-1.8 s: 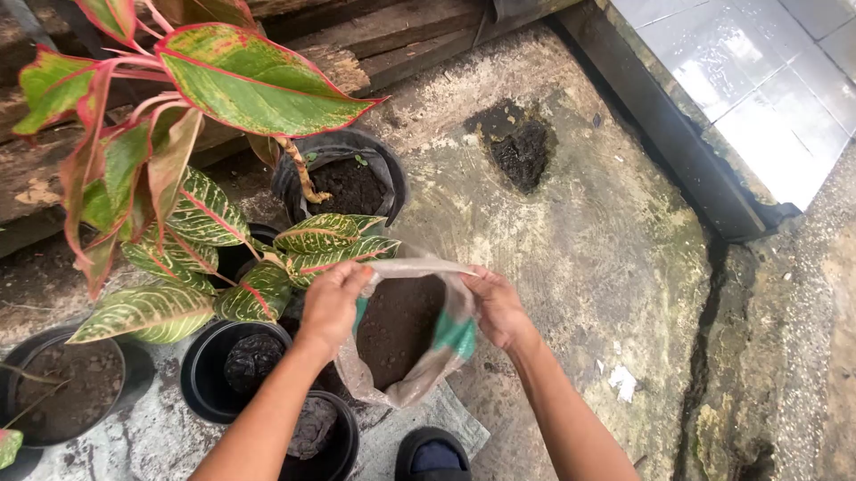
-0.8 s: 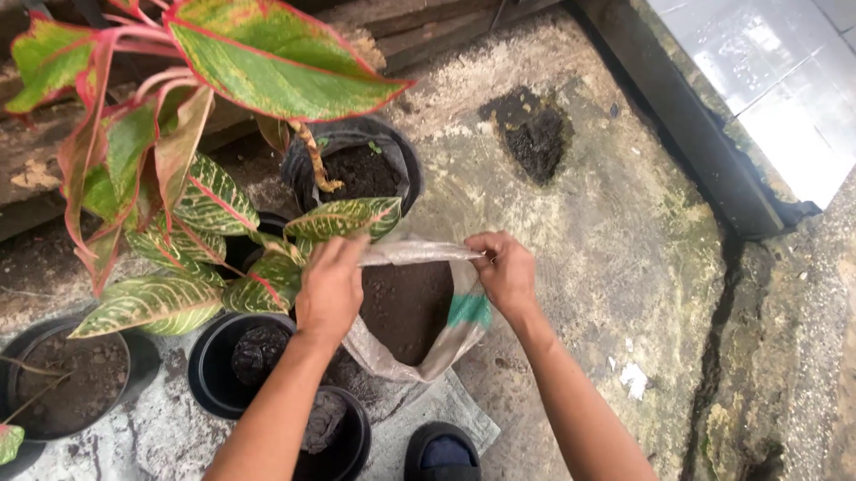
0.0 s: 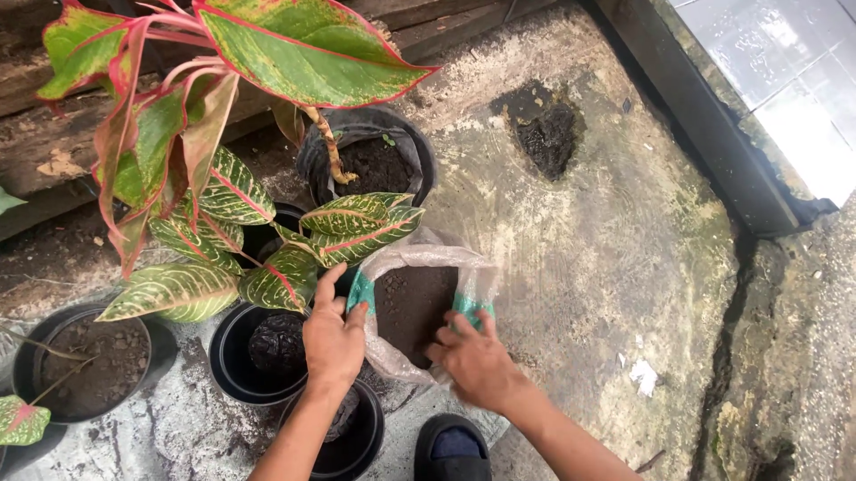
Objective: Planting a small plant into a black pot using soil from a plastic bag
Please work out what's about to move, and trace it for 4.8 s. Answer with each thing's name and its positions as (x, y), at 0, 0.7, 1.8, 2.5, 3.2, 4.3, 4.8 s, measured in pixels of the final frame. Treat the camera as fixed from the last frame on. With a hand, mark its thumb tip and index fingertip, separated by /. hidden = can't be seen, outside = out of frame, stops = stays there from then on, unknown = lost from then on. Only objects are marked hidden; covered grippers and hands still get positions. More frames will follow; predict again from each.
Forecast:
left hand: (362, 304)/(346, 267) (375, 330)/(400, 305) (401, 284)/(407, 283) (368, 367)/(378, 362) (303, 414)/(321, 410) (295, 422)/(312, 423) (291, 422)/(311, 424)
right hand: (460, 382)/(430, 355) (450, 318)/(417, 281) (427, 270)/(423, 268) (421, 326)/(406, 328) (356, 381)/(337, 397) (340, 396)/(333, 407) (339, 395)/(332, 405)

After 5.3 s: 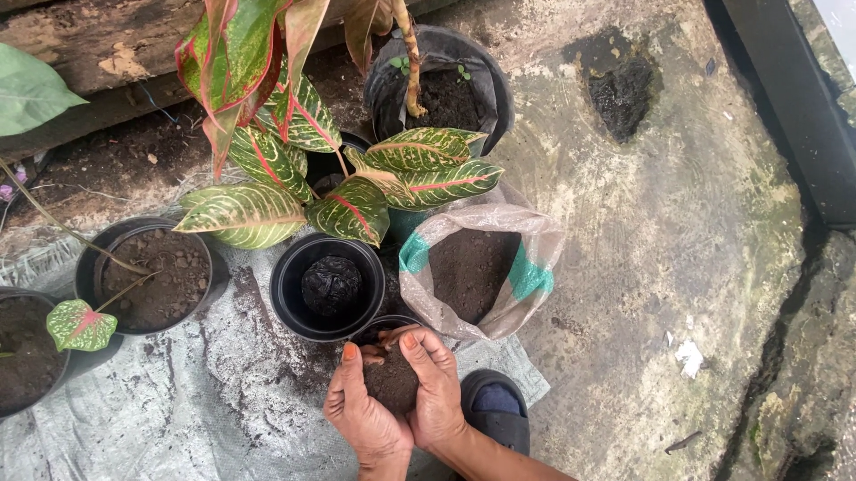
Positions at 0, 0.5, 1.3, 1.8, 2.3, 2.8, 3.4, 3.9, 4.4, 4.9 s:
right hand: (405, 338)/(393, 346) (403, 336)/(392, 346) (400, 338)/(392, 345) (399, 338)/(391, 347) (403, 337)/(396, 349) (404, 336)/(397, 345) (413, 329)/(399, 352) (422, 328)/(401, 361) (418, 330)/(399, 352) (418, 328)/(405, 366)

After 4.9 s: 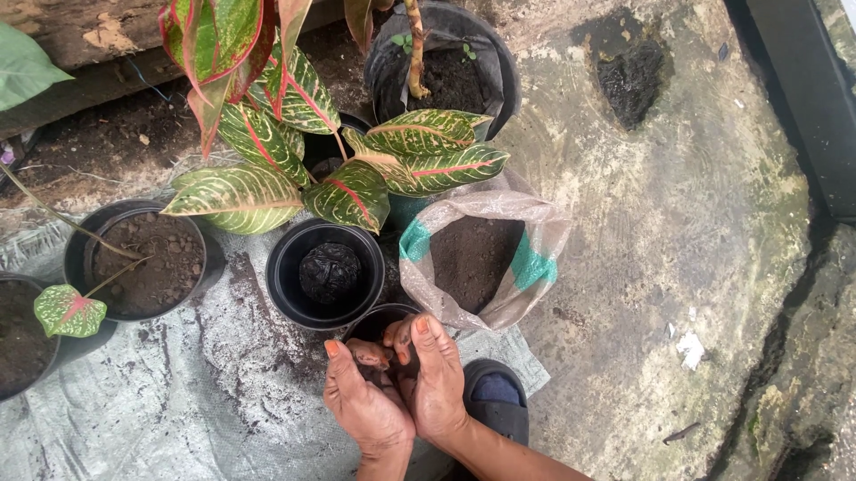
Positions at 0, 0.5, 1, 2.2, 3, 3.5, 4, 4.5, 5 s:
left hand: (329, 349)/(372, 368) (331, 347)/(374, 367) (334, 348)/(372, 366) (337, 361)/(371, 337) (389, 349)/(389, 325) (445, 265)/(443, 236) (448, 233)/(450, 220) (452, 234)/(458, 232) (440, 280)/(450, 277)
right hand: (421, 319)/(407, 357) (433, 320)/(410, 364) (418, 321)/(400, 334) (420, 334)/(398, 340) (463, 313)/(448, 297) (450, 212)/(449, 195) (460, 211)/(463, 218) (488, 235)/(478, 226) (504, 265)/(486, 261)

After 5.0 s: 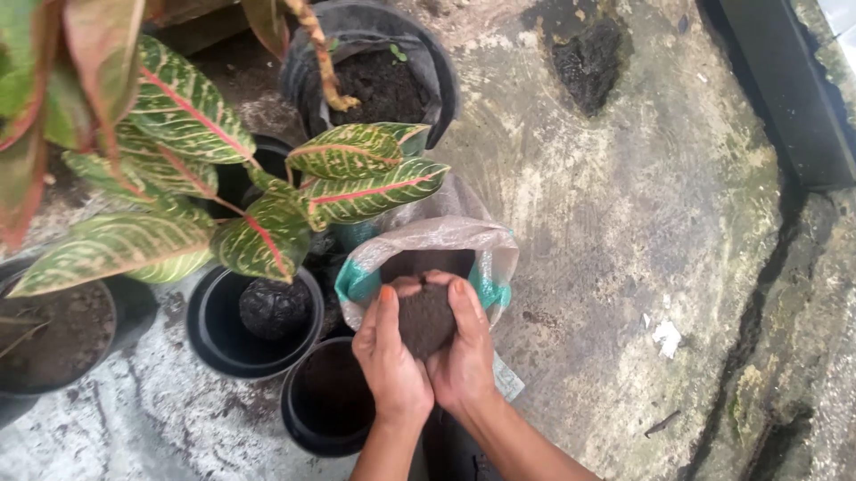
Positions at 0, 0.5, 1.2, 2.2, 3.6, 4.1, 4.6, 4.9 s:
left hand: (395, 303)/(406, 299) (339, 378)/(350, 369) (317, 364)/(328, 350) (312, 366)/(321, 346) (296, 391)/(303, 357) (290, 400)/(296, 361) (282, 401)/(275, 361) (310, 403)/(320, 384)
right hand: (455, 288)/(437, 284) (371, 363)/(357, 375) (351, 349)/(337, 368) (349, 352)/(336, 366) (346, 365)/(331, 363) (342, 390)/(337, 378) (338, 382)/(333, 372) (344, 389)/(331, 376)

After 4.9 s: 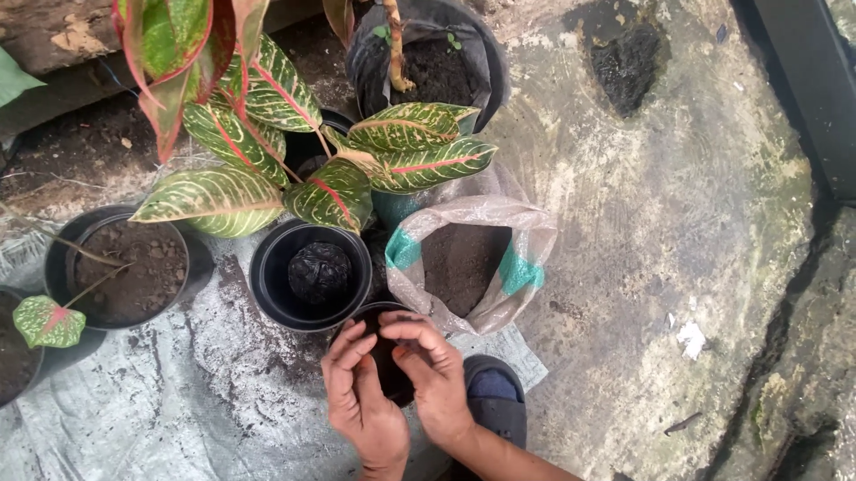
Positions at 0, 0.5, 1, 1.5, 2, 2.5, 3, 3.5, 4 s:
left hand: (363, 357)/(374, 340) (423, 294)/(430, 270) (451, 233)/(451, 219) (452, 215)/(460, 225) (451, 261)/(460, 264) (400, 352)/(413, 340) (383, 349)/(397, 335) (378, 345)/(393, 330) (376, 344)/(391, 328)
right hand: (394, 348)/(384, 334) (470, 300)/(442, 295) (466, 236)/(453, 230) (463, 233)/(459, 231) (498, 244)/(489, 248) (430, 319)/(409, 313) (399, 327)/(381, 329) (388, 334)/(386, 339) (383, 331)/(382, 328)

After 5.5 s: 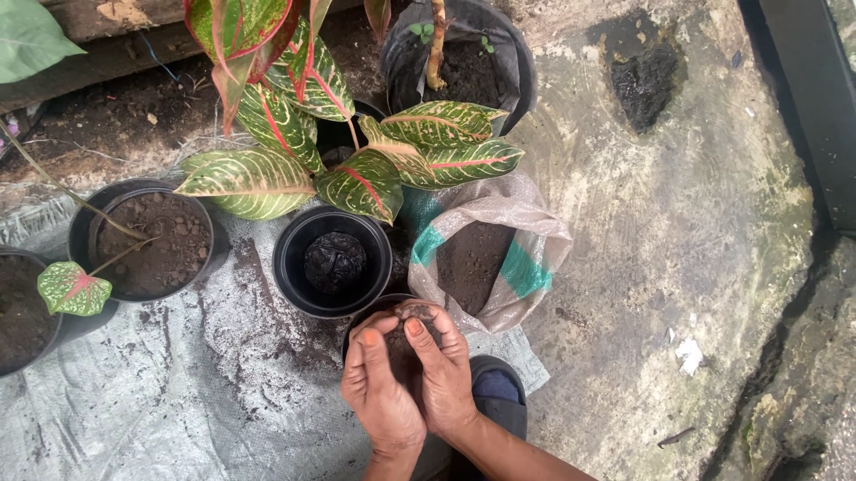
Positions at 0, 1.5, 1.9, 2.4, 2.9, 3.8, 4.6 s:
left hand: (385, 341)/(397, 321) (374, 342)/(385, 319) (372, 343)/(382, 318) (368, 345)/(376, 318) (372, 360)/(367, 323) (414, 328)/(435, 304) (436, 300)/(432, 260)
right hand: (409, 325)/(405, 317) (432, 318)/(419, 338) (436, 319)/(421, 349) (433, 320)/(423, 340) (413, 339)/(401, 346) (481, 297)/(465, 275) (489, 320)/(448, 288)

